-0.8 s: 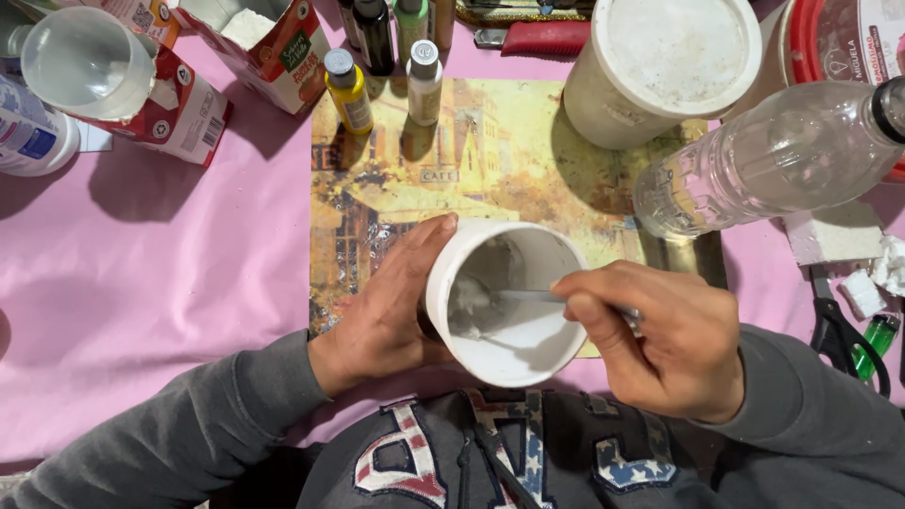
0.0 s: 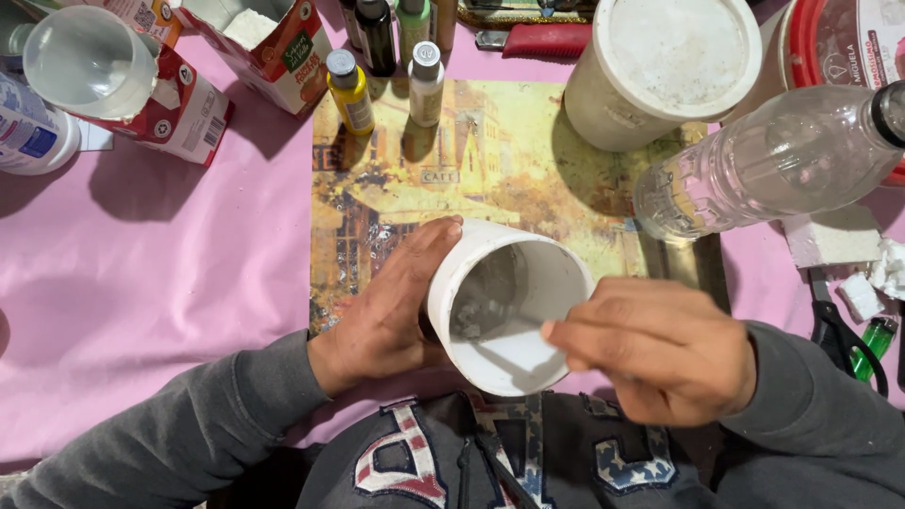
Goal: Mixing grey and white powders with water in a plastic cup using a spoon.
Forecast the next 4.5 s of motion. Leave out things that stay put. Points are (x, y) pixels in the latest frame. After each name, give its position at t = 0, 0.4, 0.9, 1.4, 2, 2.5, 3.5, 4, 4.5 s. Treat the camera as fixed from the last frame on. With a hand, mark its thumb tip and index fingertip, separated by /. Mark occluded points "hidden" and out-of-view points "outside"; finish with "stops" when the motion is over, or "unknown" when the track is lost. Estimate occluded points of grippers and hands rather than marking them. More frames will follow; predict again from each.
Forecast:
metal spoon: (526, 325) (519, 306) (528, 299) (541, 308) (521, 319) (524, 327) (552, 305) (553, 284) (539, 345)
right hand: (600, 338)/(557, 325) (579, 328)/(543, 308) (584, 351)/(554, 312) (583, 307)/(564, 299) (591, 347)/(547, 317) (581, 337)/(557, 321) (589, 321)/(587, 305) (583, 287)/(569, 273) (608, 371)/(577, 348)

